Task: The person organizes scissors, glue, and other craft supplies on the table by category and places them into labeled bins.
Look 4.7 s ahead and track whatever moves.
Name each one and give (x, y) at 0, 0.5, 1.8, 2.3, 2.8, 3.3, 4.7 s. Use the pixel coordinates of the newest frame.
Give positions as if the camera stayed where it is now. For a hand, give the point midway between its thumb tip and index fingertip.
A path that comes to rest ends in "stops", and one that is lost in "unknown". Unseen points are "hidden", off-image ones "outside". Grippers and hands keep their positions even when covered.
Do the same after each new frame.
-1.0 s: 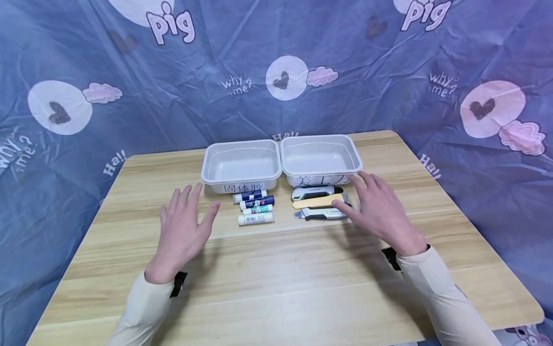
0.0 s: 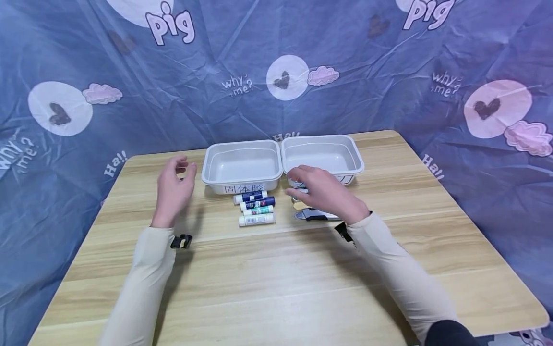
white glue stick: (257, 220) (257, 220) (255, 224) (255, 212) (258, 191) (265, 175) (270, 171)
left hand: (193, 160) (198, 166) (206, 171) stops
right hand: (292, 187) (268, 204) (269, 223) (268, 212) (271, 193) (279, 179) (283, 174)

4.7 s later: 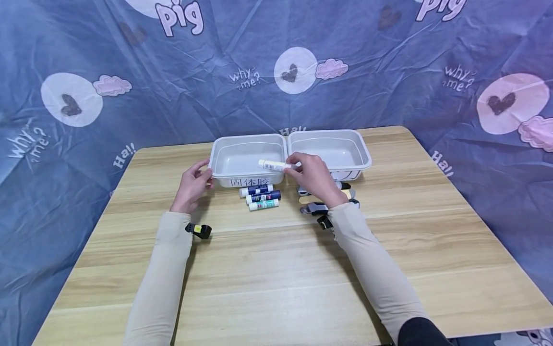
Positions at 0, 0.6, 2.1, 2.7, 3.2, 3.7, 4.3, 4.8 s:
white glue stick: (276, 165) (239, 162) stops
green and white glue stick: (264, 205) (264, 205) (264, 205) (263, 205) (262, 207) (263, 201) (266, 185) (273, 172)
right hand: (290, 168) (287, 166) (272, 203) (272, 208) (273, 212) (275, 202) (279, 188) (286, 175)

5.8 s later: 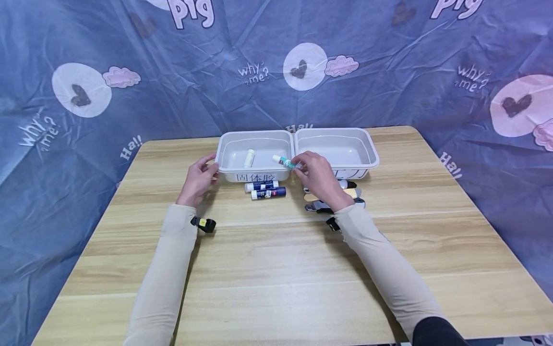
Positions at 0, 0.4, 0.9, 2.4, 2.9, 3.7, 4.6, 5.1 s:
green and white glue stick: (286, 162) (286, 162) (284, 162) (268, 160) stops
right hand: (298, 168) (297, 166) (294, 164) (281, 185) (281, 193) stops

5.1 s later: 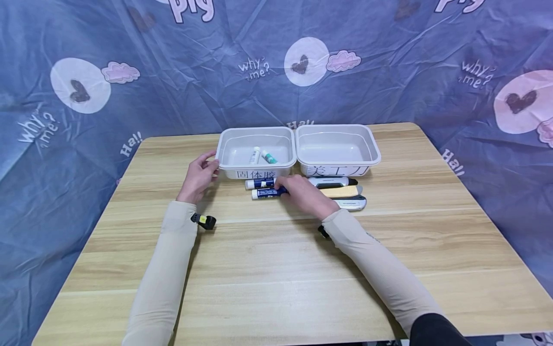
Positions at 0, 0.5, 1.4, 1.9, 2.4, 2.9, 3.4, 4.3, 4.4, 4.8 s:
dark blue glue stick with blue cap: (269, 193) (270, 185) (270, 177) (272, 171) (274, 168) (277, 160) (281, 157) (286, 157) stops
right hand: (284, 192) (284, 187) (285, 179) (287, 175) (289, 170) (291, 165) (293, 160) stops

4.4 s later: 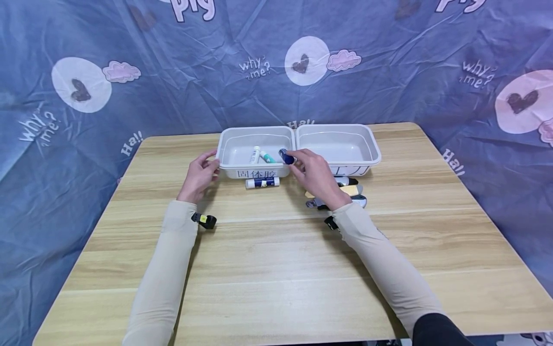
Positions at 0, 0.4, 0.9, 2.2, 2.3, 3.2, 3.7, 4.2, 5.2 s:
blue glue stick with white ends: (263, 183) (263, 183) (263, 183) (263, 183) (263, 183) (262, 183) (263, 190) (263, 193) (263, 195)
right hand: (293, 159) (293, 158) (293, 159) (280, 175) (279, 177) (277, 186) (278, 193) stops

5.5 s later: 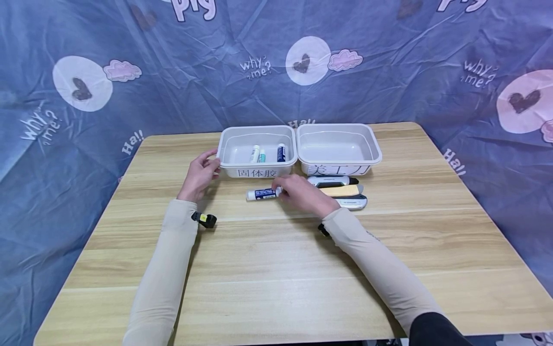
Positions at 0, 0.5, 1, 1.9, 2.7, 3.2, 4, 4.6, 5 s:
blue glue stick with white ends: (264, 194) (264, 188) (265, 181) (271, 168) (282, 159) (286, 154) (289, 153) (290, 153) (270, 160)
right hand: (282, 193) (283, 188) (284, 181) (290, 170) (302, 160) (305, 160) (301, 157) stops

